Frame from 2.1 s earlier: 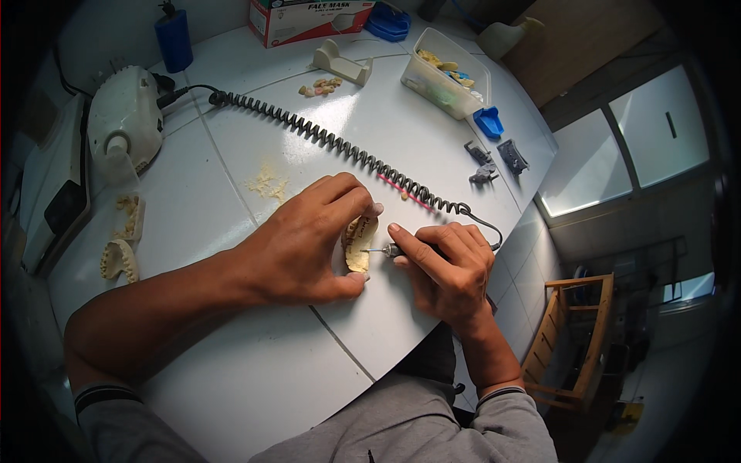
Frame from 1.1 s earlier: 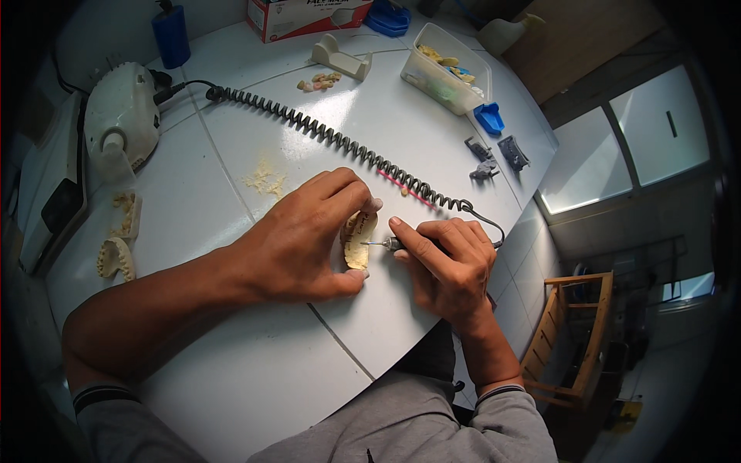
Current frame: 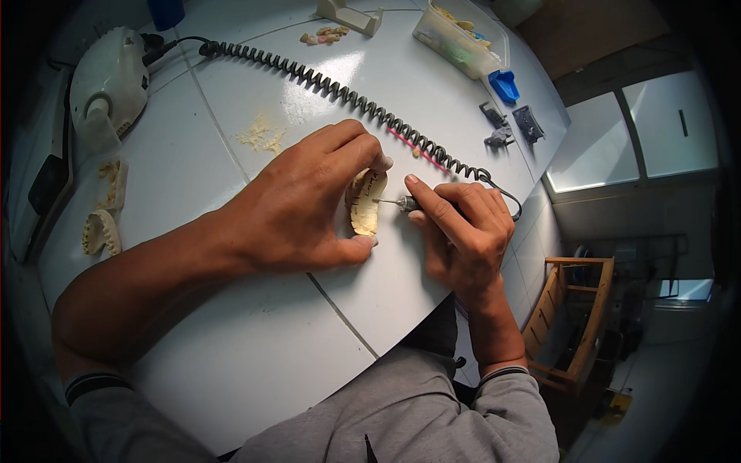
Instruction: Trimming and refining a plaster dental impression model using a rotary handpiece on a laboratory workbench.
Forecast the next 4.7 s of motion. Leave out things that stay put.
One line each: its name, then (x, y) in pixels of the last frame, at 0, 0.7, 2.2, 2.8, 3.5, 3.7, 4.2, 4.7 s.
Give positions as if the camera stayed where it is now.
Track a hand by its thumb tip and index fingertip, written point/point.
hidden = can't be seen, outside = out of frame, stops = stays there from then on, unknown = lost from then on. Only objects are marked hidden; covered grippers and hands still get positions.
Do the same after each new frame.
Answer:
yellow plaster dental model: (366, 203) (364, 203) (358, 192) (310, 164) (325, 166) (329, 168) (314, 190) (351, 201)
rotary handpiece with coiled cord: (411, 204) (408, 208) (429, 195) (419, 179) (416, 178) (418, 178) (419, 180) (429, 212)
left hand: (356, 236)/(375, 169) (354, 234)/(375, 169) (342, 222)/(371, 153) (287, 209)/(344, 149) (303, 204)/(357, 139) (304, 199)/(359, 136) (288, 226)/(346, 151) (338, 237)/(380, 169)
right hand: (408, 215)/(409, 178) (405, 217)/(406, 181) (418, 208)/(424, 170) (414, 186)/(424, 162) (411, 187)/(423, 164) (414, 187)/(424, 158) (414, 188)/(425, 160) (410, 220)/(429, 182)

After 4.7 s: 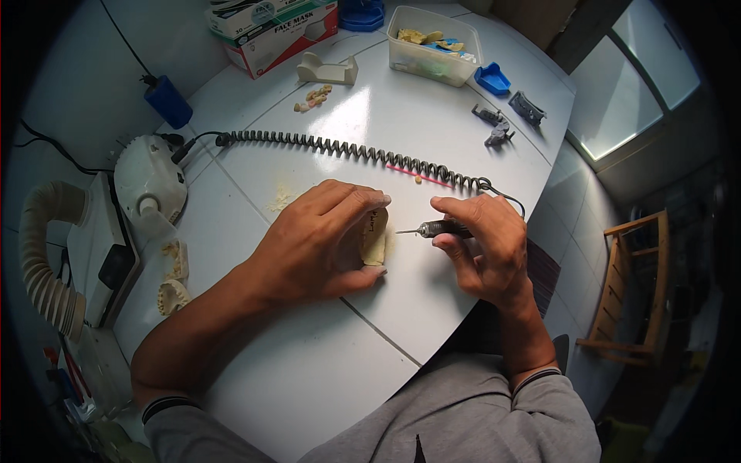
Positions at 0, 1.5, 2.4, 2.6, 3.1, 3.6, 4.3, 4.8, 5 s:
yellow plaster dental model: (373, 236) (383, 239) stops
rotary handpiece with coiled cord: (442, 229) (431, 226) (430, 228) (431, 228) (431, 232) (431, 230) (428, 233) stops
left hand: (371, 269)/(388, 204) (386, 271)/(387, 208) stops
right hand: (427, 241)/(435, 202) (432, 237)/(423, 209) (433, 239)/(421, 213) (434, 239)/(421, 212) (434, 241)/(421, 214) (434, 241)/(421, 214) (431, 245)/(417, 216) stops

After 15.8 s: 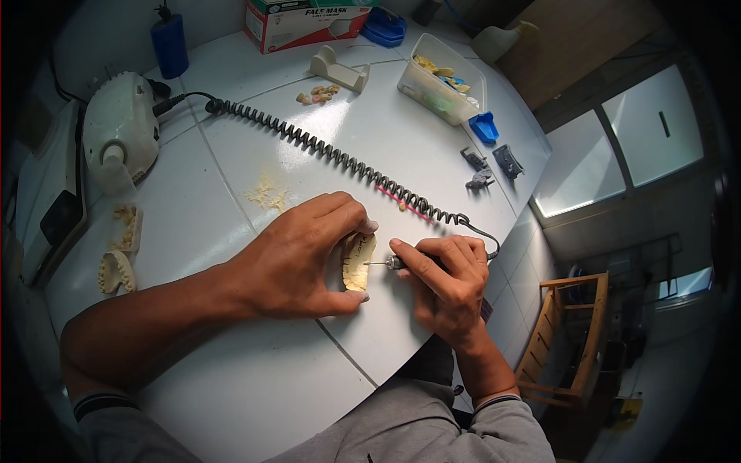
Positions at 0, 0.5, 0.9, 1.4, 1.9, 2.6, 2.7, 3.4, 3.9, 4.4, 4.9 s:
yellow plaster dental model: (358, 262) (350, 255) (333, 226) (326, 226) (330, 211) (330, 210) (333, 213) (348, 222) (350, 223) (344, 228) (342, 227)
rotary handpiece with coiled cord: (399, 263) (398, 264) (407, 243) (398, 244) (396, 244) (395, 244) (395, 245) (422, 275) (416, 263) (410, 266) (412, 268)
left hand: (350, 296)/(362, 234) (342, 294)/(356, 229) (329, 261)/(346, 195) (306, 252)/(346, 205) (312, 239)/(347, 193) (310, 240)/(346, 203) (316, 241)/(342, 198) (336, 262)/(344, 207) (338, 274)/(345, 215) (342, 273)/(357, 207) (336, 271)/(371, 191)
right hand: (396, 275)/(391, 245) (395, 274)/(391, 243) (404, 254)/(411, 223) (393, 253)/(402, 223) (390, 254)/(399, 225) (390, 253)/(399, 226) (389, 254)/(399, 226) (387, 250)/(382, 233) (375, 244)/(365, 231) (369, 252)/(350, 244) (375, 259)/(363, 250)

